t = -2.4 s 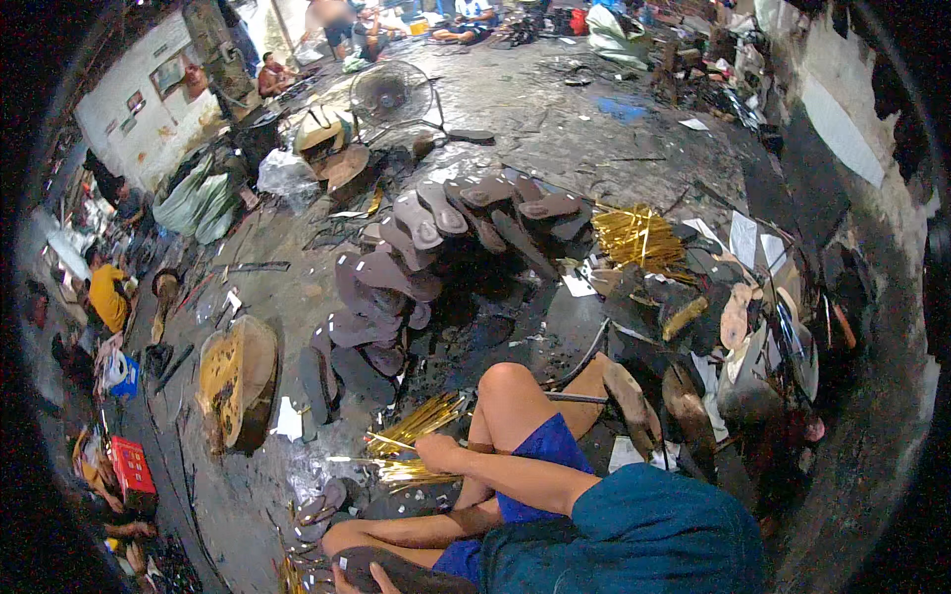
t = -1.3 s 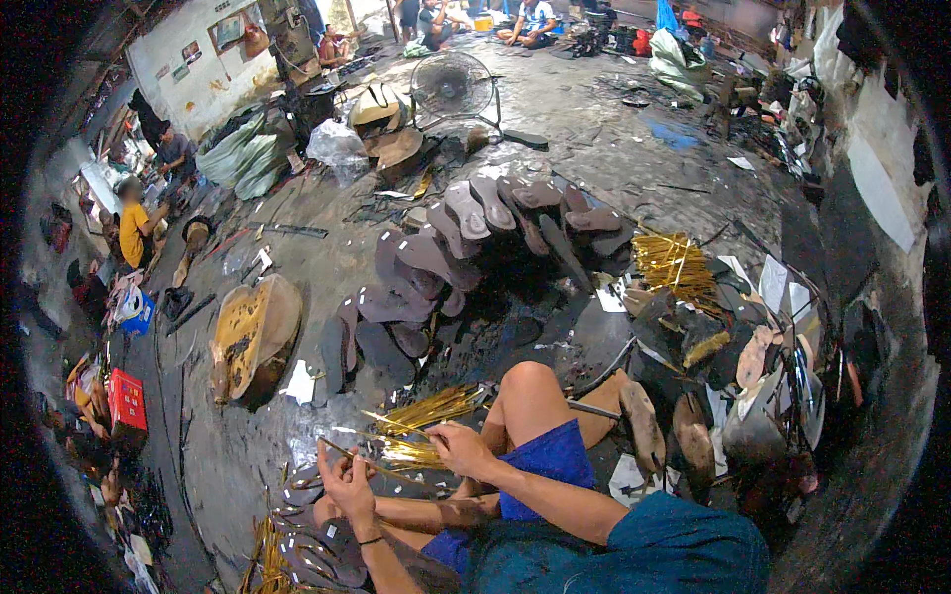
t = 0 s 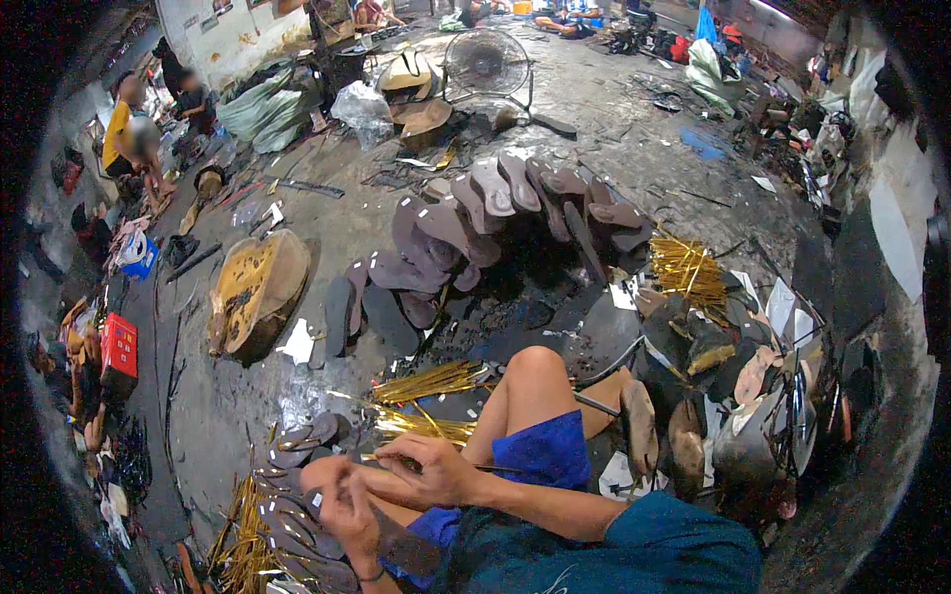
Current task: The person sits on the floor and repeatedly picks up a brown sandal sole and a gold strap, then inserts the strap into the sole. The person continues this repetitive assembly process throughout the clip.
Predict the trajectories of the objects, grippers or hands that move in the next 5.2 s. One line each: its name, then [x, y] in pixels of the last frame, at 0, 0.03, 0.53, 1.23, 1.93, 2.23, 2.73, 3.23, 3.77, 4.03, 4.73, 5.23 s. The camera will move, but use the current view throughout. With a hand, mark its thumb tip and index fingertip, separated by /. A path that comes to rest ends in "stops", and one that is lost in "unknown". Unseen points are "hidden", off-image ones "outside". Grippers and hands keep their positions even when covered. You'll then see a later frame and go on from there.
brown sandal sole: [379, 535] [379, 535] [336, 502] [358, 500] [383, 490] [401, 463] [345, 449] [354, 455] [340, 460] [340, 461] [343, 445] [377, 470]
gold sandal strap: [389, 463] [389, 459] [372, 466] [388, 480] [405, 466] [434, 438] [370, 419] [377, 414] [363, 435] [370, 455] [368, 403] [448, 436]
left hand: [364, 473]/[335, 456] [355, 484]/[323, 468] [352, 483]/[322, 462] [367, 500]/[355, 492] [388, 497]/[370, 479] [407, 513]/[391, 501] [390, 477]/[345, 469] [397, 478]/[380, 470] [392, 484]/[381, 471] [392, 485]/[373, 470] [392, 462]/[378, 450] [374, 507]/[347, 489]
right hand: [388, 471]/[381, 453] [386, 471]/[382, 454] [372, 473]/[375, 464] [373, 485]/[376, 473] [405, 482]/[398, 472] [425, 429]/[430, 419] [423, 477]/[424, 467] [410, 465]/[418, 451] [410, 487]/[415, 477] [410, 484]/[412, 474] [411, 458]/[417, 444] [476, 372]/[468, 360]

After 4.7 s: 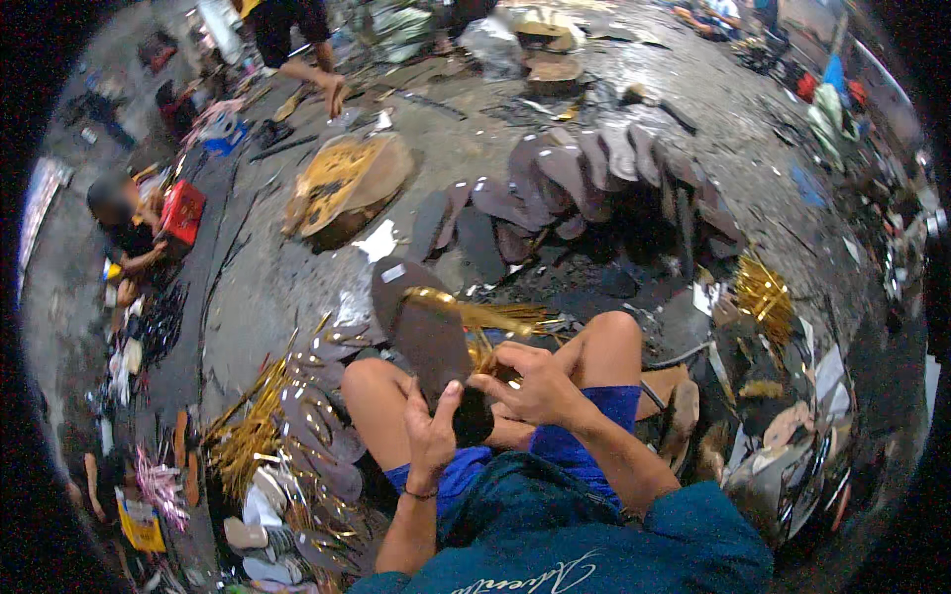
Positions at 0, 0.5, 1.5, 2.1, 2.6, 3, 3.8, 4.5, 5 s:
brown sandal sole: [428, 345] [446, 384] [433, 393] [511, 404] [451, 375] [345, 298] [325, 318] stops
gold sandal strap: [453, 315] [518, 373] [467, 376] [508, 373] [445, 346] [334, 288] [321, 312] stops
brown sandal sole: [428, 224] [428, 224] [428, 224] [428, 224] [428, 224] [428, 224] [436, 223] [394, 427] [403, 442]
left hand: [458, 381]/[445, 365] [417, 421]/[396, 396] [428, 412]/[417, 393] [506, 437]/[505, 415] [462, 388]/[451, 374] [357, 299]/[318, 291] [425, 290]/[419, 285] [381, 424]/[345, 411] [448, 336]/[442, 318]
right hand: [477, 383]/[488, 371] [569, 318]/[562, 306] [511, 407]/[519, 366] [493, 354]/[495, 335] [488, 394]/[479, 389] [488, 340]/[487, 332] [441, 269]/[446, 256] [493, 354]/[499, 353] [491, 360]/[486, 350]

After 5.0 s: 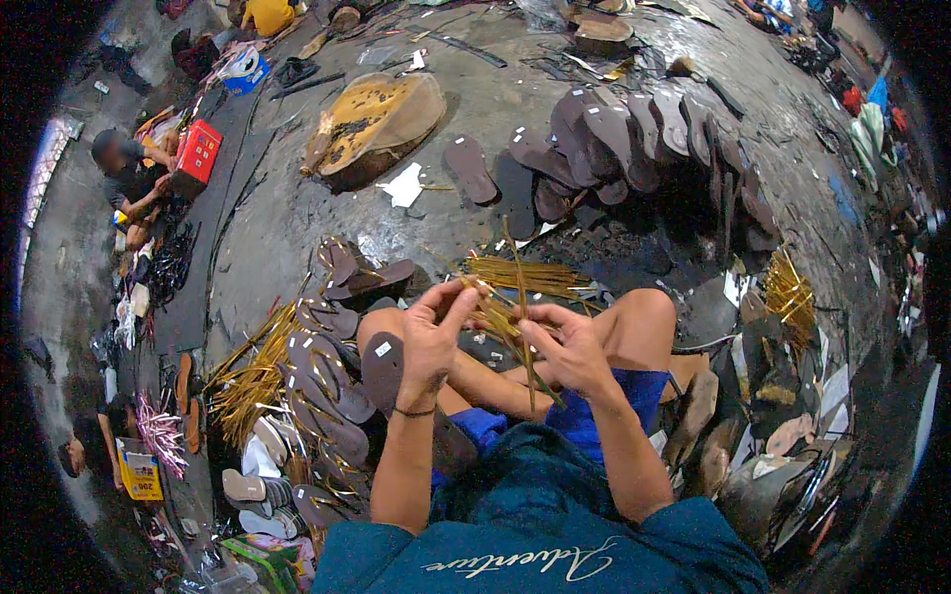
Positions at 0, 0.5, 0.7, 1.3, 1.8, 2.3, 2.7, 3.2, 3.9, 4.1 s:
brown sandal sole: [398, 394] [398, 394] [398, 394] [398, 394] [398, 394] [398, 394] [398, 394] [420, 427] [445, 372] [448, 376]
gold sandal strap: [502, 309] [488, 344] [488, 343] [501, 318] [500, 386] [506, 332] [481, 327] [489, 351] [486, 350] [476, 359]
left hand: [478, 299]/[472, 277] [465, 299]/[454, 269] [458, 290]/[448, 262] [449, 338]/[429, 313] [474, 348]/[457, 313] [492, 329]/[483, 302] [474, 328]/[466, 306] [411, 390]/[366, 351] [456, 372]/[442, 353] [448, 380]/[437, 369]
right hand: [522, 328]/[516, 316] [509, 375]/[494, 365] [508, 374]/[493, 362] [561, 317]/[563, 301] [577, 305]/[571, 286] [516, 344]/[512, 329] [484, 358]/[488, 326] [476, 356]/[478, 334] [492, 363]/[496, 351] [456, 360]/[468, 351]

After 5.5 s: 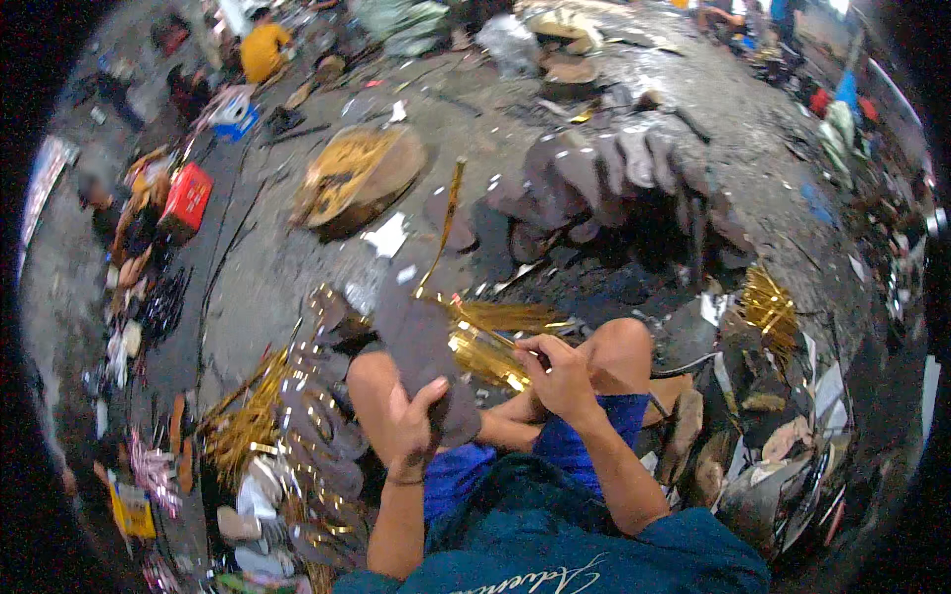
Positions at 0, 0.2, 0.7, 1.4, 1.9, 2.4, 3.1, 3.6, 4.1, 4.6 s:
brown sandal sole: [422, 349] [428, 331] [441, 333] [444, 358] [474, 417] [468, 430] [469, 436] [462, 441] [453, 412] [533, 399]
gold sandal strap: [440, 275] [471, 267] [484, 294] [478, 325] [511, 408] [494, 438] [502, 437] [499, 461] [475, 404] [539, 368]
left hand: [439, 385]/[423, 358] [454, 373]/[429, 343] [461, 387]/[443, 373] [447, 398]/[411, 372] [460, 456]/[450, 404] [474, 429]/[464, 416] [469, 443]/[467, 426] [464, 447]/[463, 422] [447, 411]/[426, 377] [537, 431]/[518, 400]
right hand: [519, 355]/[524, 348] [504, 381]/[507, 371] [488, 385]/[497, 367] [481, 391]/[474, 373] [534, 357]/[529, 339] [502, 427]/[502, 412] [493, 427]/[505, 421] [492, 424]/[501, 420] [508, 416]/[518, 381] [554, 339]/[555, 310]

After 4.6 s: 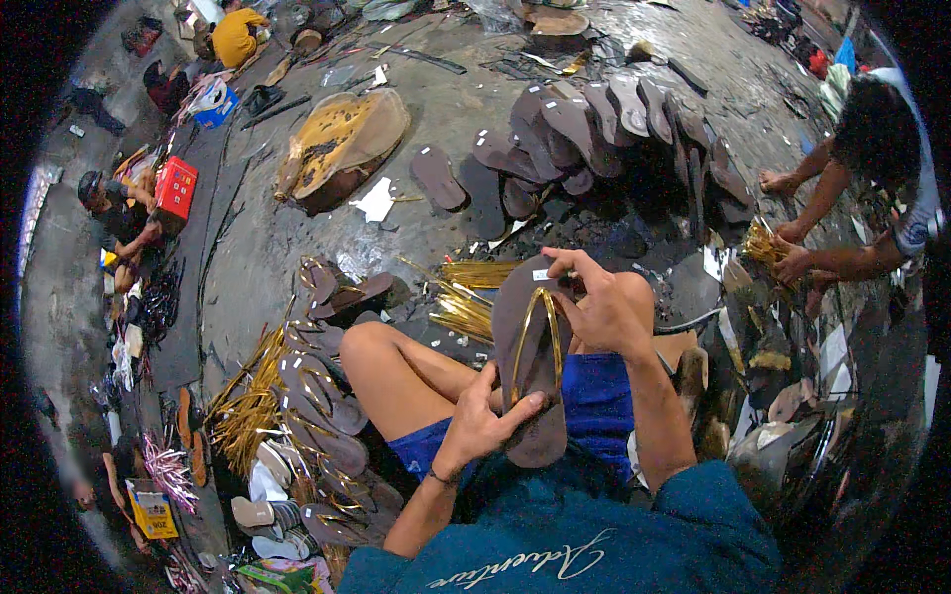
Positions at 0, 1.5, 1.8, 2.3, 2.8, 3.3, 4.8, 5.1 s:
brown sandal sole: [532, 361] [333, 294] stops
gold sandal strap: [538, 327] [330, 289] stops
brown sandal sole: [437, 177] [436, 186] [426, 230] [389, 366] [392, 382] [392, 382] [396, 396] [404, 378]
gold sandal strap: hidden hidden hidden [489, 295] [477, 302] [475, 292] [452, 333] [427, 357]
left hand: [537, 395]/[517, 361] [443, 246]/[444, 245] [415, 227]/[402, 233] [380, 347]/[344, 337] [470, 294]/[458, 275] [454, 303]/[433, 276] [395, 371]/[349, 356] [413, 376]/[393, 360]
right hand: [552, 296]/[551, 265] [449, 227]/[458, 208] [441, 275]/[453, 249] [498, 301]/[503, 302] [485, 298]/[478, 295] [513, 291]/[515, 284] [459, 351]/[455, 341] [434, 366]/[435, 351]

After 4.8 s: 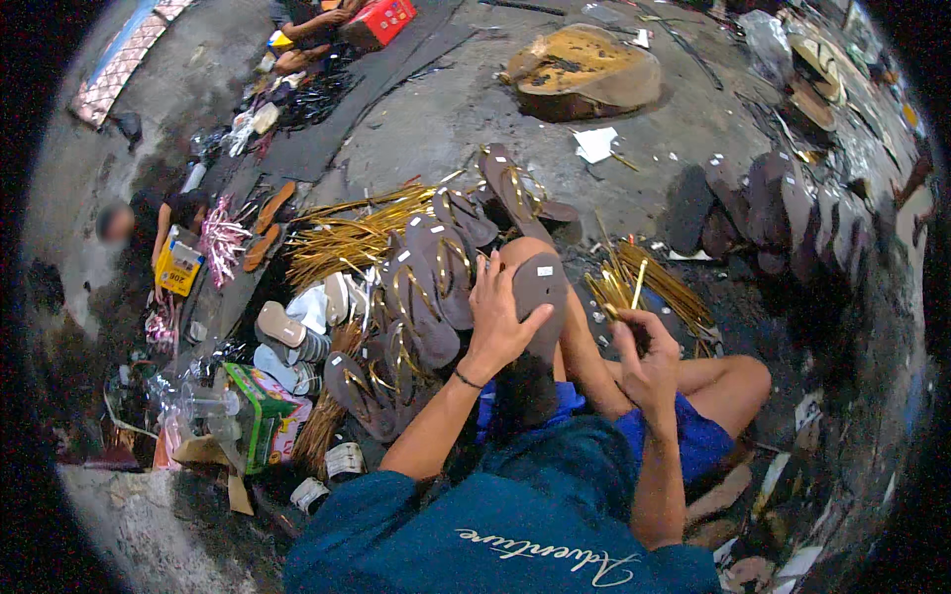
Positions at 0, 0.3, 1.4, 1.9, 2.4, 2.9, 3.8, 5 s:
brown sandal sole: [532, 327] [570, 321] [591, 340] [602, 343] [609, 369] [612, 273] [640, 243] [608, 357]
gold sandal strap: [621, 309] [599, 317] [611, 346] [621, 348] [634, 380] [697, 267] [709, 229] [622, 375]
left hand: [541, 303]/[510, 260] [573, 324]/[564, 296] [576, 358]/[585, 336] [588, 364]/[600, 337] [605, 372]/[602, 356] [604, 334]/[585, 297] [627, 312]/[612, 272] [603, 358]/[604, 336]
right hand: [617, 329]/[618, 317] [601, 329]/[607, 316] [589, 366]/[596, 345] [600, 369]/[608, 347] [621, 384]/[630, 371] [684, 298]/[698, 272] [666, 319]/[670, 315] [638, 360]/[646, 356]

